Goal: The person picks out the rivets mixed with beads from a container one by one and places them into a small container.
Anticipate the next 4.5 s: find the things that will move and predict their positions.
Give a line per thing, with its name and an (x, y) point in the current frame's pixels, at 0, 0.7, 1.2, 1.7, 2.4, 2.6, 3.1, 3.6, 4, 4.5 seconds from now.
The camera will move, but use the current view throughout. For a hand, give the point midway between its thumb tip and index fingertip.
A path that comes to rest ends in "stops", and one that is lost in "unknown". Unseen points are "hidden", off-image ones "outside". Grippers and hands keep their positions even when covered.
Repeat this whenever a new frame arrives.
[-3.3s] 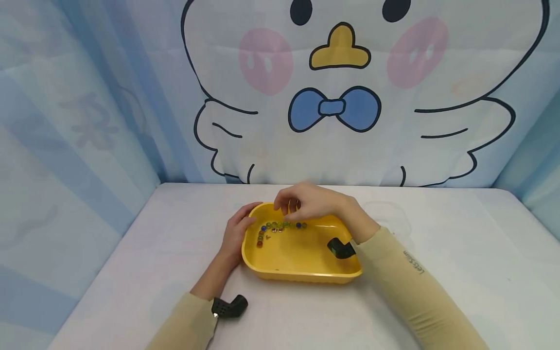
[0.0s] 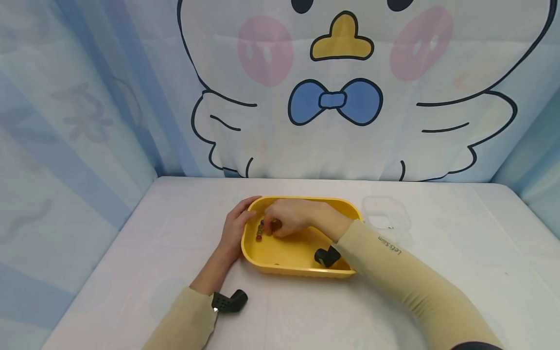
small silver rivet: hidden (270, 232) (274, 233) (272, 230) (269, 222) (269, 221) (281, 207) (302, 203) (326, 201) (346, 200)
right hand: (273, 234) (277, 233) (280, 233) (276, 229) (272, 221) (273, 220) (285, 209) (306, 204) (328, 202) (348, 201)

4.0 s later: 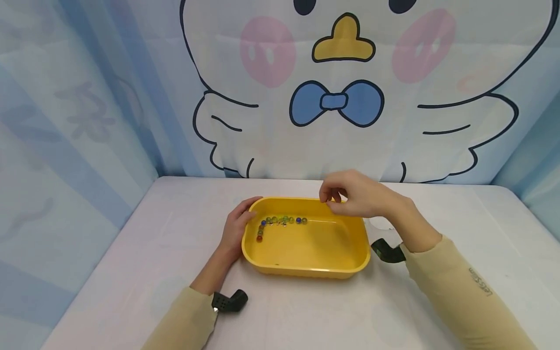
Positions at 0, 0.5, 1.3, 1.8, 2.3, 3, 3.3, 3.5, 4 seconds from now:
small silver rivet: (326, 202) (347, 202) (382, 205) (383, 207) hidden hidden hidden hidden hidden
right hand: (329, 204) (349, 202) (383, 206) (385, 208) (384, 204) (369, 197) (358, 193) (352, 192) (334, 190)

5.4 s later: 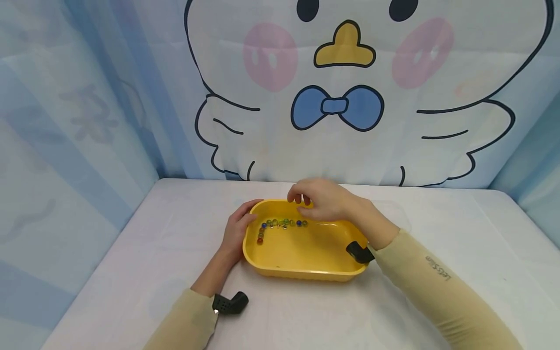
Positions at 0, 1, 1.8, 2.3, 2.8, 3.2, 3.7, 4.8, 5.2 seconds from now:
small silver rivet: (284, 227) (284, 227) hidden hidden hidden hidden (286, 223) (283, 218) (290, 210)
right hand: (295, 206) (289, 224) (287, 228) (288, 229) (291, 231) (291, 230) (290, 223) (285, 219) (290, 213)

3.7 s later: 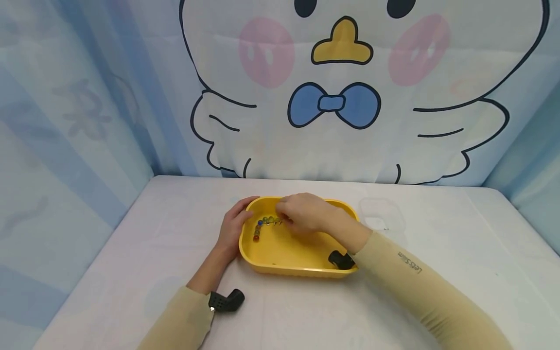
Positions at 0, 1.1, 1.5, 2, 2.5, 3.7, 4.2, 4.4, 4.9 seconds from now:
small silver rivet: (283, 221) (280, 215) (287, 207) (297, 203) (310, 198) (351, 194) (368, 199) (371, 201) (378, 203)
right hand: (287, 220) (281, 216) (287, 210) (298, 205) (312, 200) (353, 196) (370, 201) (372, 203) (378, 205)

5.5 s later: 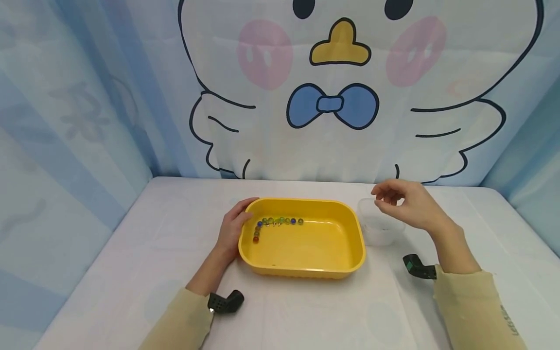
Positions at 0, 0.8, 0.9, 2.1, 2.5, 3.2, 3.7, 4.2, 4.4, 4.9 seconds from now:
right hand: (375, 199) (353, 189) (347, 187) (306, 189) (297, 194) (284, 213) (281, 221) (281, 225) (281, 227) (284, 230)

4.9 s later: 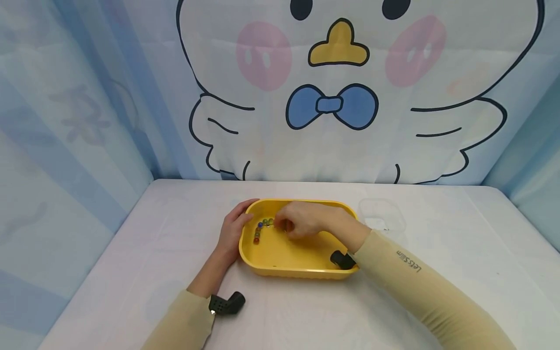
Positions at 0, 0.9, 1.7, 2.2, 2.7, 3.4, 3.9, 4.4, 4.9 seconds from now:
small silver rivet: hidden (286, 239) (284, 239) (284, 232) (286, 223) (324, 200) (357, 201) (370, 202) (377, 206)
right hand: (284, 231) (288, 239) (288, 237) (286, 233) (290, 223) (326, 203) (359, 203) (371, 205) (378, 207)

